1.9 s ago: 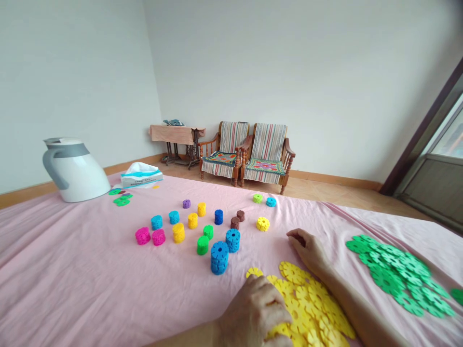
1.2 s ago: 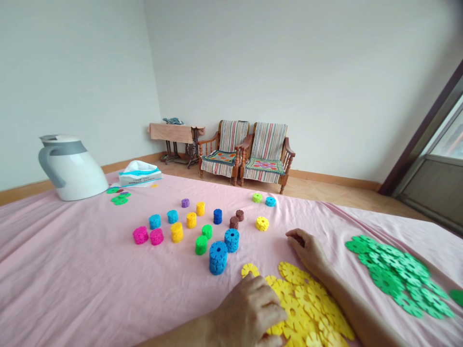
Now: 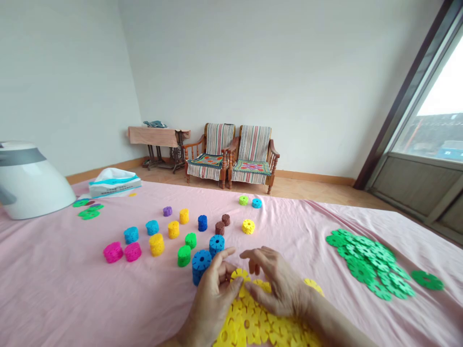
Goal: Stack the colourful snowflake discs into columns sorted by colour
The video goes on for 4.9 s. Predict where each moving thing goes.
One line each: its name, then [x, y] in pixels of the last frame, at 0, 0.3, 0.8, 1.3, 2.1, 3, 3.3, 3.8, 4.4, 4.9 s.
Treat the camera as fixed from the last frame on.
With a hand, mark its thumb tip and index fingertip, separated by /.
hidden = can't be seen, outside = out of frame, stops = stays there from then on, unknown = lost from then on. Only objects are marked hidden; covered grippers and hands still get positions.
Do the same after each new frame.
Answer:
yellow snowflake disc: [240, 280] [236, 277] [239, 280] [250, 246] [247, 223] [246, 223] [246, 223] [246, 223] [246, 223] hidden
yellow snowflake disc: hidden hidden hidden hidden [267, 270] [270, 270] [268, 258] [238, 276] [238, 272] [252, 223]
left hand: [243, 273]/[237, 251] [245, 272]/[236, 252] [242, 271]/[234, 251] [234, 269]/[227, 251] [245, 292]/[247, 279] [245, 289]/[248, 293] [246, 287]/[248, 289] [242, 269]/[238, 284] [237, 264]/[235, 280] [240, 267]/[240, 281]
right hand: [250, 286]/[242, 263] [240, 305]/[229, 275] [240, 301]/[234, 272] [250, 257]/[249, 240] [246, 228]/[249, 221] [282, 278]/[279, 268] [269, 256]/[276, 254] [246, 296]/[237, 271] [248, 290]/[231, 266] [251, 229]/[253, 221]

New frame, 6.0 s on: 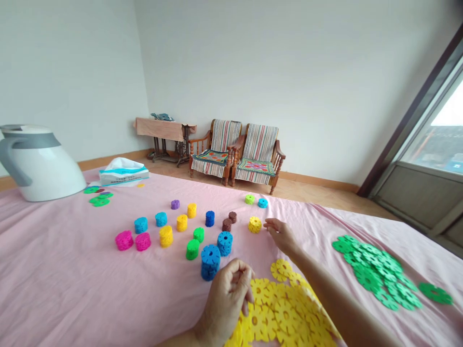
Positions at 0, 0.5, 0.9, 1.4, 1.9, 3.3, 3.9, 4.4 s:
yellow snowflake disc: [255, 222] [255, 222] [255, 222] [253, 223] [251, 224] [253, 242] [252, 242] [261, 217]
right hand: [270, 228]/[265, 222] [269, 232]/[264, 225] [265, 228]/[263, 217] [251, 237]/[250, 219] [252, 231]/[248, 223] [264, 240]/[261, 232] [251, 247]/[254, 241] [264, 218]/[263, 222]

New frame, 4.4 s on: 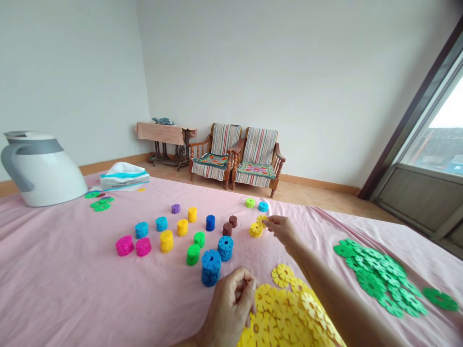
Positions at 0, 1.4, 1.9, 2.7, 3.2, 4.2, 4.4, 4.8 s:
left hand: [256, 280]/[254, 294] [257, 281]/[254, 296] [257, 280]/[254, 296] [257, 281]/[255, 296] [257, 281]/[256, 295] [264, 294]/[264, 307] [263, 289]/[261, 303] [264, 289]/[260, 285]
right hand: [264, 222]/[264, 226] [253, 230]/[256, 216] [277, 234]/[270, 237] [271, 237]/[264, 234] [272, 238]/[264, 237] [283, 279]/[284, 270] [286, 280]/[287, 272] [272, 266]/[272, 261]

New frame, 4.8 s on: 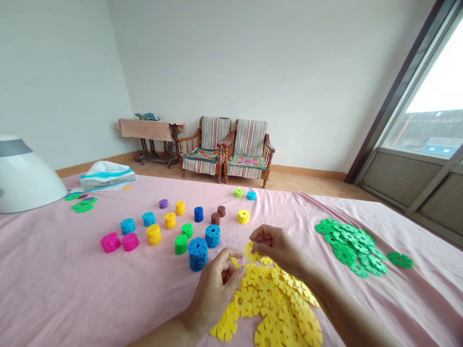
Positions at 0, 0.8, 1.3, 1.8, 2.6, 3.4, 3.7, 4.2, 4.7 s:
yellow snowflake disc: [252, 252] [242, 246] [243, 212] [241, 213] [240, 212] [240, 212] [240, 212] hidden hidden
yellow snowflake disc: [265, 258] [265, 258] [265, 258] [265, 258] [263, 256] [234, 249] [233, 254] [247, 210] [242, 212]
left hand: [245, 268]/[243, 266] [236, 254]/[236, 267] [236, 255]/[235, 268] [237, 256]/[235, 269] [237, 255]/[235, 269] [237, 253]/[232, 271] [233, 250]/[232, 268] [235, 251]/[235, 268] [235, 252]/[236, 268]
right hand: [253, 247]/[253, 243] [246, 257]/[243, 238] [243, 217]/[247, 209] [242, 219]/[245, 212] [268, 262]/[264, 251] [242, 258]/[240, 249] [245, 267]/[232, 248] [247, 215]/[250, 208] [243, 217]/[245, 210]

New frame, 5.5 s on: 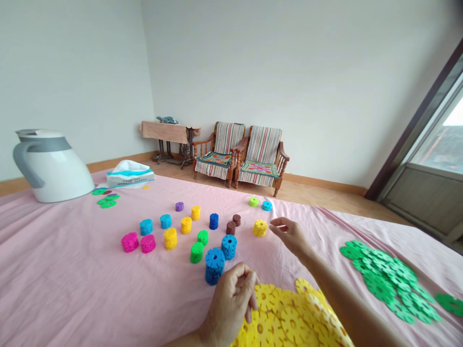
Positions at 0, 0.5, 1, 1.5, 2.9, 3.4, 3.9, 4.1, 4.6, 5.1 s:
yellow snowflake disc: hidden [269, 292] [262, 272] [256, 276] [262, 222] stops
yellow snowflake disc: hidden hidden hidden hidden hidden hidden hidden hidden [246, 280] [277, 273]
pile of yellow snowflake discs: [290, 317] [290, 317] [290, 317] [290, 317] [290, 317] [290, 317] [290, 317] [290, 317] [292, 329] [307, 332]
left hand: [258, 270]/[255, 288] [259, 270]/[255, 287] [260, 272]/[255, 270] [254, 265]/[252, 278] [257, 268]/[257, 287] [257, 269]/[256, 288] [259, 274]/[258, 291] [269, 293]/[269, 293] outside/[245, 312] [285, 339]/[285, 287]
right hand: [270, 227]/[270, 227] [277, 313]/[266, 286] [272, 279]/[276, 281] [265, 290]/[254, 265] [261, 226]/[263, 220] [261, 226]/[264, 220] [286, 244]/[285, 248] [289, 247]/[286, 250] stops

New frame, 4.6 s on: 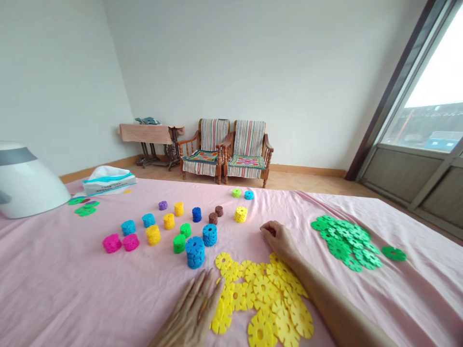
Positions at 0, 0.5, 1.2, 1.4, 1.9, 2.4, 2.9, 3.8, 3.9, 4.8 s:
yellow snowflake disc: [224, 261] [251, 252] [261, 251] [262, 248] [241, 244] [238, 247] [249, 212] [242, 211] stops
pile of yellow snowflake discs: [264, 295] [277, 295] [276, 289] [268, 286] stops
left hand: outside/[222, 287] [256, 302]/[258, 262] [249, 271]/[255, 263] [245, 262]/[248, 252] [241, 249]/[238, 258] [236, 241]/[232, 254] [236, 241]/[236, 252] [237, 243]/[239, 255] stops
right hand: [265, 230]/[262, 233] [265, 230]/[261, 232] [267, 256]/[263, 248] [259, 247]/[263, 244] [242, 245]/[246, 243] [237, 259]/[235, 239] [245, 217]/[248, 210] [239, 214]/[242, 209] [240, 214]/[242, 209] [246, 222]/[244, 206]

